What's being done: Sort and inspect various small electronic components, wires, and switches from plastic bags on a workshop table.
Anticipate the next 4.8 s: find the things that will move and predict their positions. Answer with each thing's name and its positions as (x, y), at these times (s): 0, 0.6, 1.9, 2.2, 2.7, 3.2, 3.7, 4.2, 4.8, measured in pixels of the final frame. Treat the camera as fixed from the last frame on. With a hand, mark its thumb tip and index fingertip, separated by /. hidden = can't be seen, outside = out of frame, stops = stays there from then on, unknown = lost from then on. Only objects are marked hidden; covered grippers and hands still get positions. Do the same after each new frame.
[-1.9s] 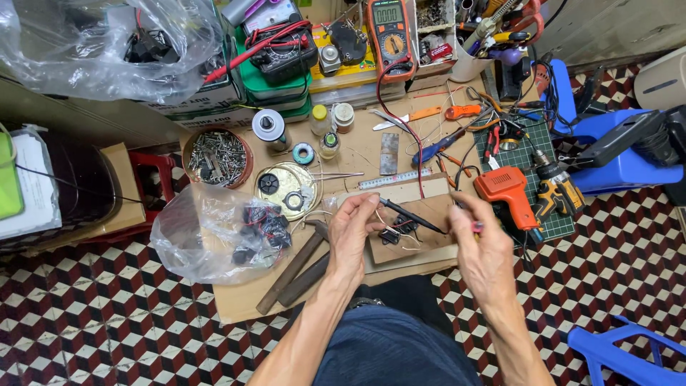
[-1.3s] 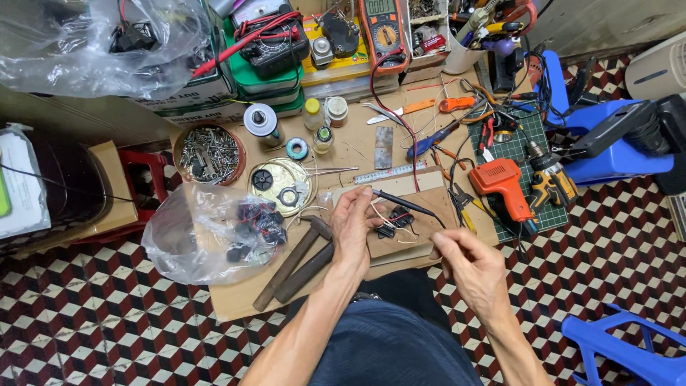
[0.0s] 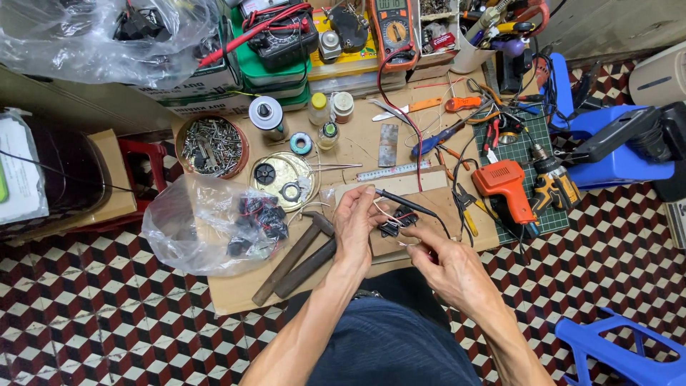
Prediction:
black multimeter probe: (402, 202) (402, 201) (389, 210) stops
red multimeter probe: (431, 255) (430, 253) (441, 249) (431, 241) (425, 244) (424, 244) stops
left hand: (369, 191)/(370, 190) (368, 191)/(370, 190) (362, 198)/(362, 196) (361, 198)/(363, 198) (362, 201)/(364, 203) (365, 201)/(367, 203) stops
right hand: (411, 250)/(406, 231) (406, 248)/(403, 237) (437, 225)/(423, 215) (429, 219)/(417, 208) (422, 220)/(411, 209) (420, 219)/(407, 209) (418, 221)/(406, 208) stops

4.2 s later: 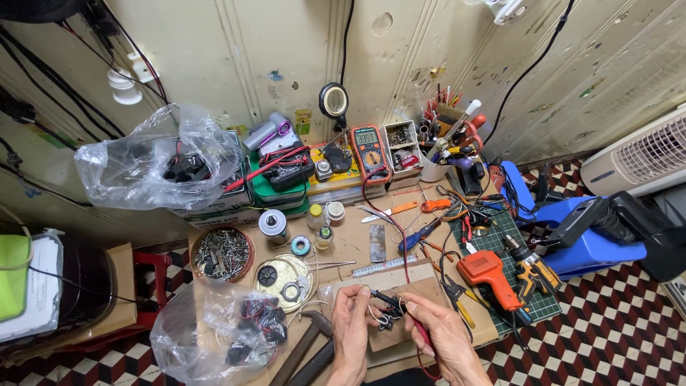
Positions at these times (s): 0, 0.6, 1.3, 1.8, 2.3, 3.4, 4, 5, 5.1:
black multimeter probe: (386, 299) (385, 298) (386, 299) (389, 301) (407, 307) (434, 291) (434, 296) (438, 283) (438, 286)
red multimeter probe: (421, 331) (420, 332) (418, 330) (416, 329) (436, 299) (440, 294) (441, 302) (445, 291) (445, 293)
black capacitor with white wires: hidden hidden hidden hidden (382, 318) (352, 303) (300, 276) hidden hidden
clear plastic bag of small black components: (219, 333) (219, 333) (219, 333) (219, 333) (219, 333) (219, 333) (219, 333) (236, 321) (233, 326)
left hand: (365, 290)/(367, 292) (366, 290)/(368, 293) (368, 290)/(370, 292) (375, 289)/(377, 290) (381, 289)/(383, 289) (359, 320)/(347, 296) (307, 286)/(293, 268) (253, 330)/(235, 328) (270, 309)/(252, 303)
right hand: (414, 307)/(403, 297) (411, 306)/(398, 298) (410, 306)/(398, 297) (406, 305)/(395, 297) (418, 295)/(421, 278) (430, 297)/(428, 306) (427, 301)/(427, 305) (430, 290)/(434, 297) (431, 293)/(435, 300)

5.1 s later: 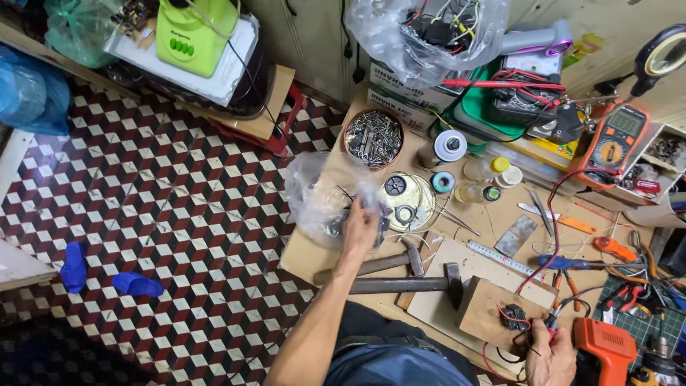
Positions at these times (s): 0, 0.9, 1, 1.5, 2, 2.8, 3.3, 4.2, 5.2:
black multimeter probe: (550, 321) (548, 320) (547, 318) (548, 320) (552, 318) (557, 319) (570, 334) (656, 342) (505, 282)
red multimeter probe: (553, 332) (548, 333) (548, 331) (547, 333) (550, 332) (556, 332) (571, 347) (669, 355) (524, 291)
black capacitor with black wires: hidden hidden hidden (344, 208) (376, 211) (427, 227) (498, 265) (615, 347) hidden
left hand: (376, 212)/(362, 194) (341, 214)/(340, 212) (336, 205)/(335, 197) (349, 213)/(339, 202) (362, 223)/(356, 206) (425, 232)/(424, 215) (492, 252)/(496, 247) (608, 335)/(608, 327) (448, 206)/(445, 200)
right hand: (537, 320)/(532, 327) (535, 319)/(533, 333) (536, 320)/(535, 334) (536, 321)/(538, 335) (537, 319)/(538, 328) (544, 320)/(547, 329) (558, 336)/(547, 346) (646, 347)/(632, 343) (502, 288)/(502, 280)

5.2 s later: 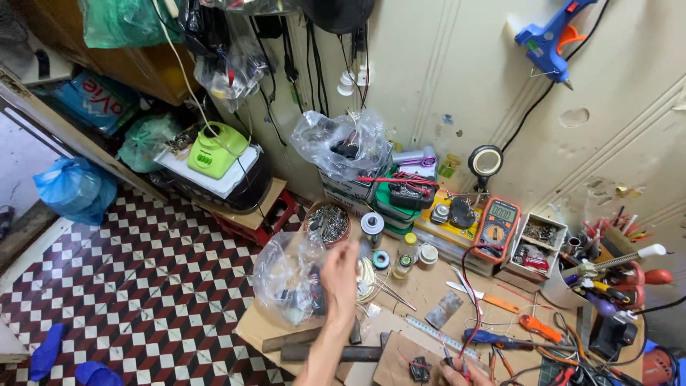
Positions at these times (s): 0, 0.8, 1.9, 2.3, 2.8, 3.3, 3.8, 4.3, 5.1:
black multimeter probe: (449, 361) outside outside outside outside outside outside (447, 349) (450, 350)
red multimeter probe: (466, 372) outside outside outside outside outside outside outside (460, 378)
small black component with red wires: hidden hidden (316, 286) (300, 287) (296, 286) (294, 284) (291, 308) (284, 303) (290, 302)
clear plastic bag of small black components: (289, 279) (299, 271) (303, 285) (296, 281) (294, 280) (294, 280) (302, 295) (294, 300) (304, 303)
left hand: (355, 246)/(358, 247) (293, 276)/(291, 272) (323, 297)/(309, 288) (307, 295)/(294, 281) (297, 297)/(291, 281) (295, 292)/(286, 276) (292, 324)/(284, 307) (297, 328)/(260, 299) (297, 302)/(287, 298)
right hand: (446, 367)/(447, 361) (439, 375)/(446, 369) outside outside outside outside outside (379, 320)/(396, 299) (339, 324)/(339, 308)

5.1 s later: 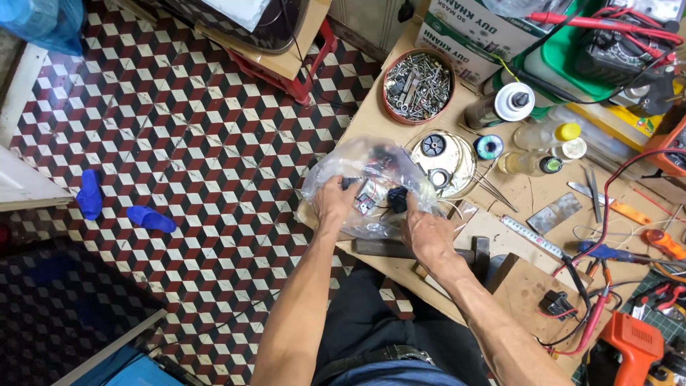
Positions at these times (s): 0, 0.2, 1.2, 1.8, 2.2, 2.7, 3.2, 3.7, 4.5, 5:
small black box capacitor: hidden hidden hidden hidden hidden hidden (392, 192) (377, 195) (382, 207) (379, 202)
clear plastic bag of small black components: (368, 188) (372, 188) (375, 189) (385, 197) (386, 194) (385, 200) (384, 195) (383, 196) (379, 190) (381, 188)
left hand: (359, 185)/(344, 177) (342, 186)/(344, 188) (344, 188)/(348, 190) (380, 206)/(368, 179) (376, 207)/(364, 181) (381, 221)/(373, 211) (404, 201)/(381, 182) (377, 210)/(373, 183) (370, 211)/(373, 204) (363, 197)/(378, 209)
right hand: (413, 217)/(413, 197) (406, 222)/(416, 191) (414, 226)/(427, 192) (426, 235)/(446, 190) (429, 240)/(449, 189) (432, 230)/(456, 183) (428, 232)/(455, 186) stops

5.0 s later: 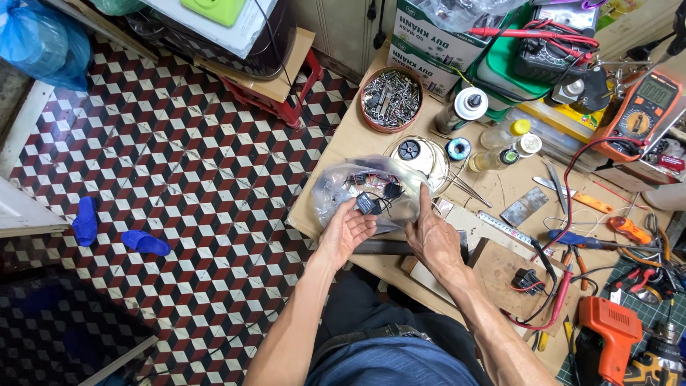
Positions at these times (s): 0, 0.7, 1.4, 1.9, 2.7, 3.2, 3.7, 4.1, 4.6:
small black box capacitor: (367, 204) (364, 200) (363, 199) (356, 186) hidden hidden hidden hidden hidden
clear plastic bag of small black components: (370, 196) (367, 195) (365, 195) (361, 193) (388, 184) (359, 166) stops
large clear plastic bag of wired components: (466, 12) (466, 12) (466, 12) (466, 12) (466, 12) (466, 12) outside outside (517, 175)
left hand: (351, 199)/(366, 212) (349, 197)/(364, 208) (349, 196)/(366, 208) (349, 195)/(327, 182) (332, 159)/(340, 164) (366, 107)/(337, 84) outside outside (500, 124)/(502, 125)
right hand: (409, 225)/(429, 183) (409, 223)/(431, 183) (410, 224)/(431, 183) (408, 218)/(429, 184) (444, 187)/(443, 191) (446, 167)/(462, 146) outside outside (607, 178)/(574, 179)

